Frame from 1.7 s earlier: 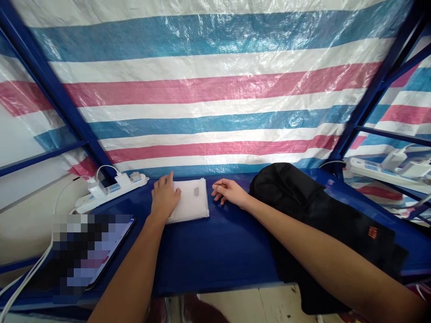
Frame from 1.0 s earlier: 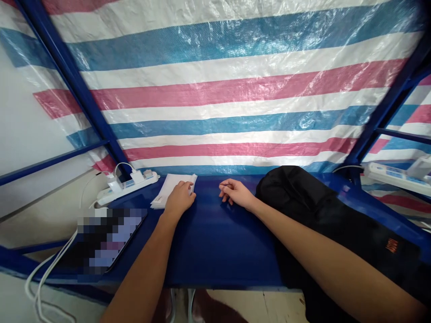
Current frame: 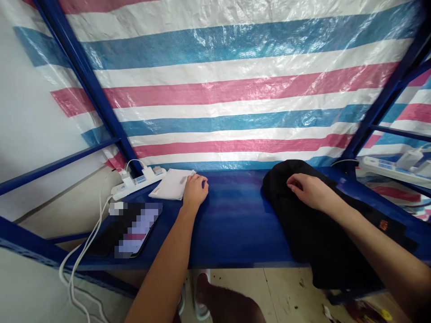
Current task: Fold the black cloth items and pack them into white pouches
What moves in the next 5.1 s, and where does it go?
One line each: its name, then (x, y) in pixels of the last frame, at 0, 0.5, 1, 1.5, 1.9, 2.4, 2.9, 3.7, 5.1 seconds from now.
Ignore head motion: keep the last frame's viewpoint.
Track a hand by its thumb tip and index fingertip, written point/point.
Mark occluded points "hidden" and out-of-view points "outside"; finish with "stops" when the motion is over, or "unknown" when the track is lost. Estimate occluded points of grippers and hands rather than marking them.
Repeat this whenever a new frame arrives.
black cloth item: hidden (287, 193) (236, 217) (239, 218) (241, 214) (236, 195) (230, 208) (231, 210) (226, 234)
left hand: (205, 182)/(208, 181) (205, 182)/(209, 182) (201, 174)/(200, 173) (212, 189)/(216, 177) (213, 182)/(215, 179) (208, 174)/(210, 171) (194, 172)/(201, 182) (220, 189)/(212, 193) (225, 175)/(219, 165)
right hand: (287, 184)/(287, 186) (293, 180)/(286, 175) (233, 180)/(230, 181) (243, 190)/(250, 185) (249, 176)/(248, 176) (258, 164)/(255, 162) (261, 200)/(249, 196) (248, 206)/(250, 199) (236, 196)/(230, 188)

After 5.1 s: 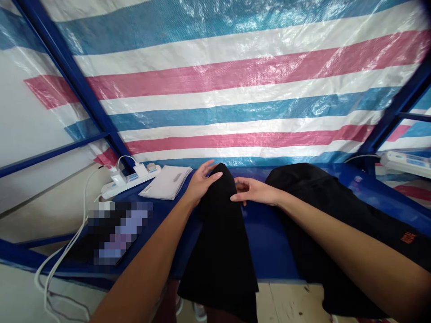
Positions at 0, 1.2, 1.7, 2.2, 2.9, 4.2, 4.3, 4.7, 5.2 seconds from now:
black cloth item: (221, 240) (223, 214) (227, 212) (240, 157) (226, 192) (228, 174) (227, 179) (229, 178) (230, 184)
left hand: (221, 173)/(215, 161) (226, 189)/(227, 183) (228, 193)/(227, 179) (210, 165)/(217, 169) (219, 173)/(228, 173) (229, 192)/(219, 160) (231, 196)/(232, 172) (230, 186)/(234, 184) (229, 186)/(231, 183)
right hand: (233, 197)/(227, 187) (236, 211)/(227, 209) (233, 203)/(230, 191) (246, 177)/(242, 170) (233, 182)/(229, 174) (241, 187)/(242, 185) (239, 194)/(240, 191) (236, 186)/(233, 182) (236, 184)/(235, 182)

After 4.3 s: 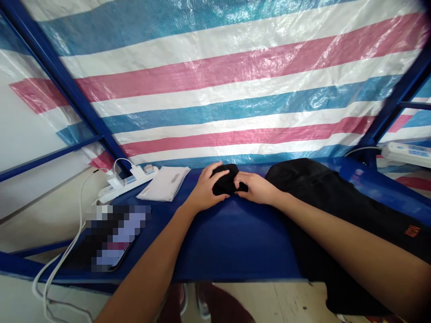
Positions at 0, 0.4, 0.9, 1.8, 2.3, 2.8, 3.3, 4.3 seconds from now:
black cloth item: (225, 179) (227, 178) (229, 184) (227, 180) (227, 180) (232, 181) (233, 186) (236, 185)
left hand: (230, 196)/(229, 171) (228, 186)/(232, 183) (227, 185)/(229, 182) (232, 195)/(230, 179) (230, 189)/(230, 179) (227, 183)/(232, 182) (224, 179)/(226, 179) (236, 183)/(236, 180)
right hand: (238, 193)/(239, 190) (234, 185)/(231, 181) (235, 183)/(233, 181) (238, 185)/(234, 186) (236, 183)/(234, 181) (235, 190)/(233, 184) (233, 179)/(236, 182) (237, 196)/(233, 182)

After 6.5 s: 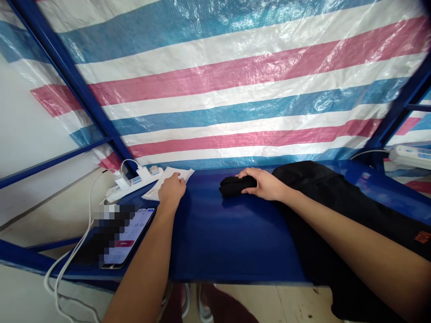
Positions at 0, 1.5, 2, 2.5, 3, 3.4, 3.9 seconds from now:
black cloth item: (237, 186) (234, 188) (236, 186) (238, 174) (240, 172) (234, 181) (236, 182)
translucent white pouch: (172, 179) (230, 169) (219, 167) (224, 176) (228, 176) (232, 177) (236, 180)
left hand: (182, 179)/(180, 175) (218, 175)/(226, 176) (212, 179)/(218, 162) (226, 186)/(232, 165) (225, 188)/(226, 164) (232, 188)/(237, 165) (227, 191)/(235, 164)
right hand: (243, 191)/(237, 178) (246, 193)/(230, 185) (244, 192)/(233, 180) (237, 185)/(245, 172) (238, 183)/(246, 170) (243, 181)/(239, 180) (245, 186)/(235, 179)

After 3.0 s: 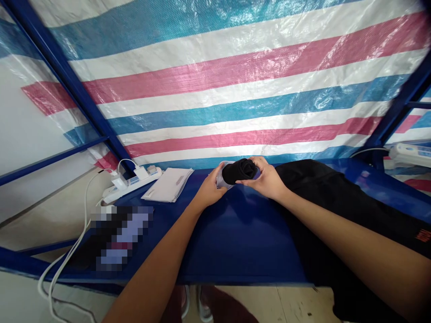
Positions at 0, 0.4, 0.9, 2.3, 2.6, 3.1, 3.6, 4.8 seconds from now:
black cloth item: (239, 171) (233, 180) (235, 181) (242, 174) (243, 174) (242, 171) (235, 176) (225, 177)
translucent white pouch: (227, 176) (231, 177) (235, 179) (239, 170) (241, 171) (238, 170) (235, 174) (225, 176)
left hand: (224, 188)/(225, 163) (231, 188)/(236, 164) (226, 191)/(234, 163) (231, 179)/(237, 179) (236, 181)/(241, 182) (231, 178)/(234, 180) (221, 171)/(223, 174) (210, 170)/(211, 168)
right hand: (237, 182)/(245, 169) (242, 181)/(238, 179) (244, 186)/(234, 179) (243, 178)/(234, 174) (241, 178)/(235, 178) (237, 179)/(232, 178) (245, 170)/(242, 169) (245, 169)/(246, 172)

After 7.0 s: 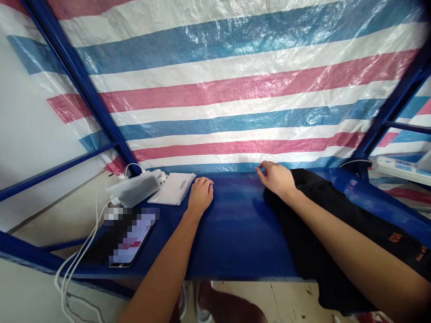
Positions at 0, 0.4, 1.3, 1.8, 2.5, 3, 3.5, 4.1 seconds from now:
black cloth item with orange logo: hidden (299, 193) (230, 201) (230, 193) (232, 187) (232, 188) (229, 189) (229, 184)
left hand: (211, 185)/(215, 185) (207, 186)/(212, 185) (211, 187)/(214, 187) (218, 187)/(219, 189) (213, 189)/(212, 186) (210, 183)/(207, 181) (211, 186)/(209, 192) (208, 183)/(207, 185)
right hand: (257, 167)/(260, 169) (273, 197)/(270, 188) (234, 196)/(229, 190) (244, 217)/(237, 207) (248, 178)/(242, 183) (258, 191)/(250, 188) (259, 219)/(248, 206) (255, 194)/(244, 175)

